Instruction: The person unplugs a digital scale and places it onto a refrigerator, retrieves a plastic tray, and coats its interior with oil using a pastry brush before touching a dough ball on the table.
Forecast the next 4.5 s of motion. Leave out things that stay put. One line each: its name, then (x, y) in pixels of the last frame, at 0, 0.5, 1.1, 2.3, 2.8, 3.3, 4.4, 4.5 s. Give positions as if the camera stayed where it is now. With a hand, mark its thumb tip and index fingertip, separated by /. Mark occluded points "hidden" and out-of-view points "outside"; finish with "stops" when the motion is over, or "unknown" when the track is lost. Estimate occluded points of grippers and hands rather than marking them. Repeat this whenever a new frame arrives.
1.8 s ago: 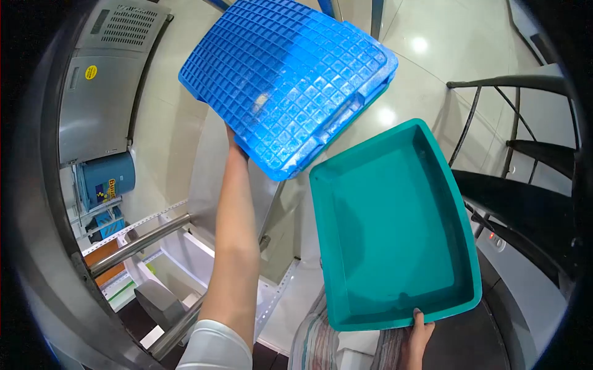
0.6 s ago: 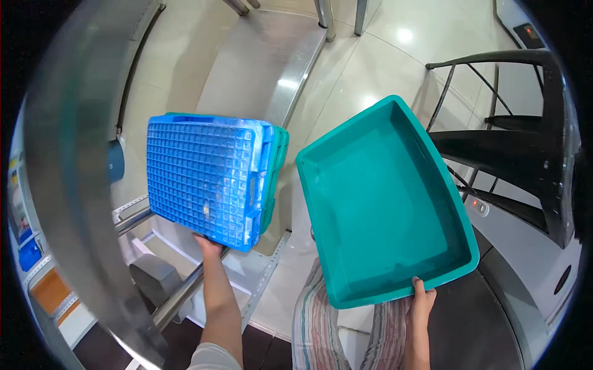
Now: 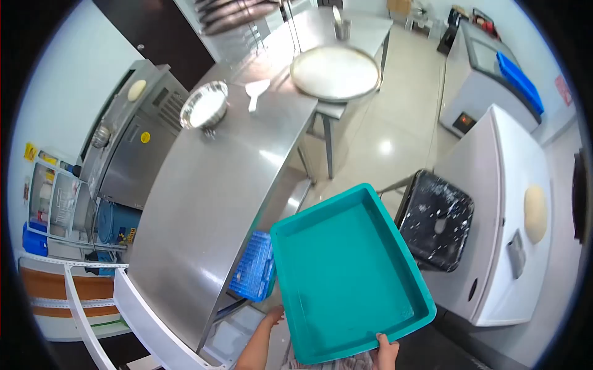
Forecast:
teal plastic tray: (348, 276) (438, 204) (474, 112) (446, 32) (478, 43) (500, 54) (512, 66) (512, 66)
metal oil cup: (342, 30) (342, 30) (342, 30) (347, 18) (411, 3) (447, 1) (494, 32) (499, 35)
red-tipped pastry brush: (337, 17) (337, 17) (337, 17) (343, 8) outside outside (500, 30) (503, 29)
left hand: (282, 305)/(285, 310) (320, 229)/(323, 233) (363, 67)/(366, 73) (355, 17)/(342, 11) unknown
right hand: (381, 335)/(374, 335) (459, 284)/(459, 282) (491, 134)/(488, 141) (459, 29)/(459, 34) unknown

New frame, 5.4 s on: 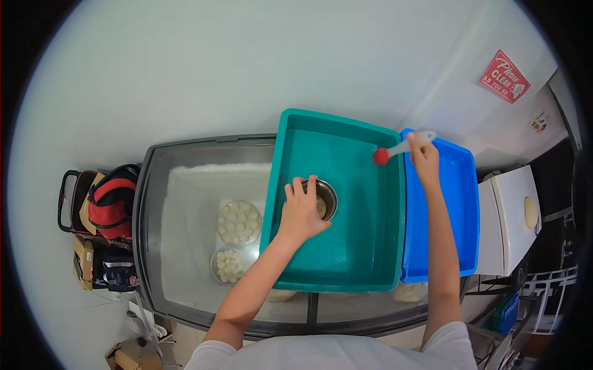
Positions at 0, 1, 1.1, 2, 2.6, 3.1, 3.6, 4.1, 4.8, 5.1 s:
metal oil cup: (318, 201) (238, 241) (225, 245) (235, 257) (244, 263) stops
red-tipped pastry brush: (404, 146) (381, 150) (371, 172) (351, 146) (315, 224) (300, 268) (301, 266) (311, 278) (339, 283) (385, 247)
left hand: (326, 221)/(315, 178) (251, 257)/(218, 218) (241, 258)/(206, 222) (247, 272)/(219, 237) (256, 279)/(233, 243) (255, 278)/(233, 243) (256, 278)/(235, 243) (258, 278)/(238, 244) (257, 278)/(235, 245) (257, 277)/(233, 244)
right hand: (415, 137)/(409, 140) (378, 157)/(379, 151) (370, 182)/(371, 174) (346, 147)/(354, 145) (318, 228)/(316, 220) (308, 278)/(306, 270) (308, 253)/(311, 260) (325, 275)/(322, 274) (357, 279)/(354, 281) (393, 239)/(390, 239)

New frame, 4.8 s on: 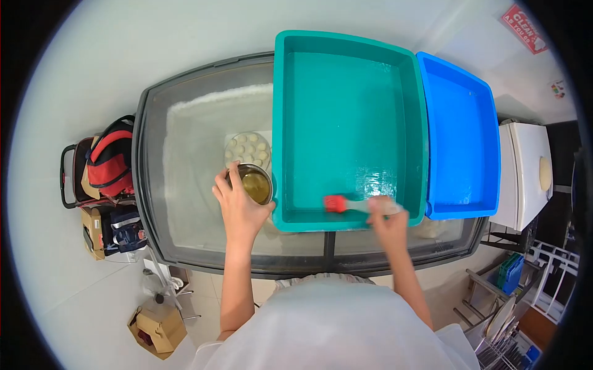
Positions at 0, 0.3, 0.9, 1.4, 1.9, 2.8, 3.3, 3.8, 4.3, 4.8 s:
metal oil cup: (252, 185) (250, 184) (249, 178) (230, 209) (247, 284) (262, 292) (267, 290) (257, 259) (221, 209) (247, 179)
red-tipped pastry brush: (361, 205) (414, 162) (373, 63) (394, 137) (255, 294) (287, 318) (311, 324) (359, 242) (322, 193) (370, 175)
left hand: (266, 202)/(239, 163) (266, 201)/(236, 162) (264, 197)/(235, 157) (251, 224)/(209, 185) (268, 288)/(207, 258) (276, 299)/(235, 272) (281, 297)/(246, 270) (273, 270)/(225, 232) (241, 223)/(195, 183) (262, 195)/(226, 155)
right hand: (382, 201)/(378, 204) (424, 152)/(420, 153) (378, 62)/(379, 63) (443, 146)/(426, 137) (258, 293)/(260, 288) (281, 315)/(287, 308) (312, 321)/(316, 315) (401, 218)/(383, 225) (343, 178)/(337, 182) (385, 163)/(382, 167)

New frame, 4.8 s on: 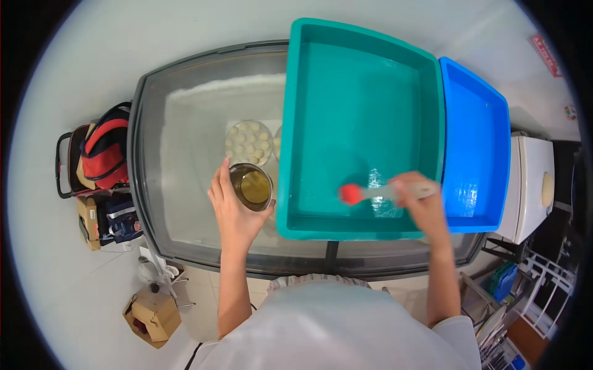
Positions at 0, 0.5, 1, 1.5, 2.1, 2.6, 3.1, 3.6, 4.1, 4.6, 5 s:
metal oil cup: (251, 187) (255, 186) (251, 184) (252, 184) (256, 184) (259, 184) (259, 185) (262, 185) (265, 186) (253, 206) (235, 282)
red-tipped pastry brush: (385, 191) (412, 205) (374, 55) (316, 214) (368, 97) (393, 128) (383, 168) (417, 159) (433, 121) (390, 207) (390, 257)
right hand: (403, 181)/(398, 184) (416, 196)/(418, 199) (368, 59)/(372, 55) (328, 221)/(320, 211) (376, 111)/(376, 102) (399, 121)/(398, 124) (385, 192)/(387, 176) (414, 147)/(420, 160) (428, 123)/(433, 122) (394, 191)/(396, 206) (418, 247)/(401, 258)

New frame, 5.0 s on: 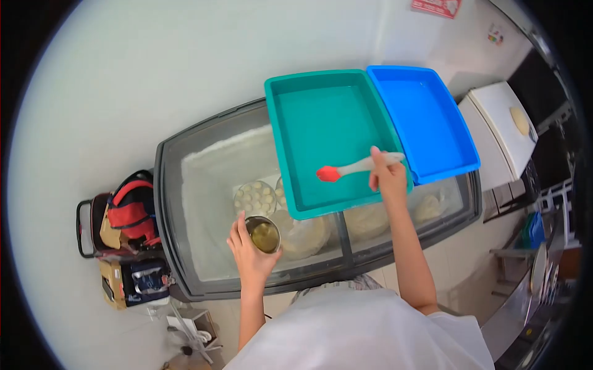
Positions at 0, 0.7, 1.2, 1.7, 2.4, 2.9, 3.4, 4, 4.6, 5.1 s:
metal oil cup: (262, 235) (444, 303) (490, 325) (523, 293) (533, 296) (534, 297) (536, 292) (536, 292) (536, 292) hidden
red-tipped pastry brush: (359, 166) (469, 318) (497, 336) (532, 299) (539, 300) (539, 302) (540, 297) (540, 297) hidden hidden
left hand: (277, 246)/(245, 212) (446, 324)/(477, 296) (489, 338)/(513, 322) (525, 300)/(540, 291) (534, 300)/(544, 294) (536, 300)/(544, 296) (560, 282)/(558, 285) (565, 247)/(564, 249) (560, 202)/(560, 202) (553, 165)/(553, 165)
right hand: (371, 152)/(371, 171) (478, 315)/(462, 328) (499, 343)/(495, 342) (512, 335)/(516, 339) (531, 320)/(533, 325) (537, 312)/(535, 319) unknown

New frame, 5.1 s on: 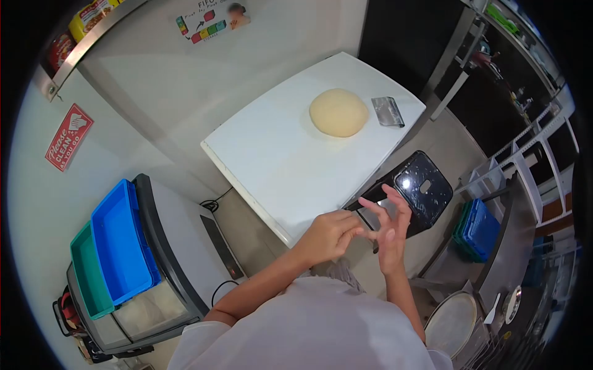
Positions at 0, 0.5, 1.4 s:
left hand: (358, 231)/(360, 229) (347, 111)/(341, 102) (324, 100)/(317, 96)
right hand: (389, 230)/(393, 192) (360, 110)/(359, 100) (349, 88)/(344, 84)

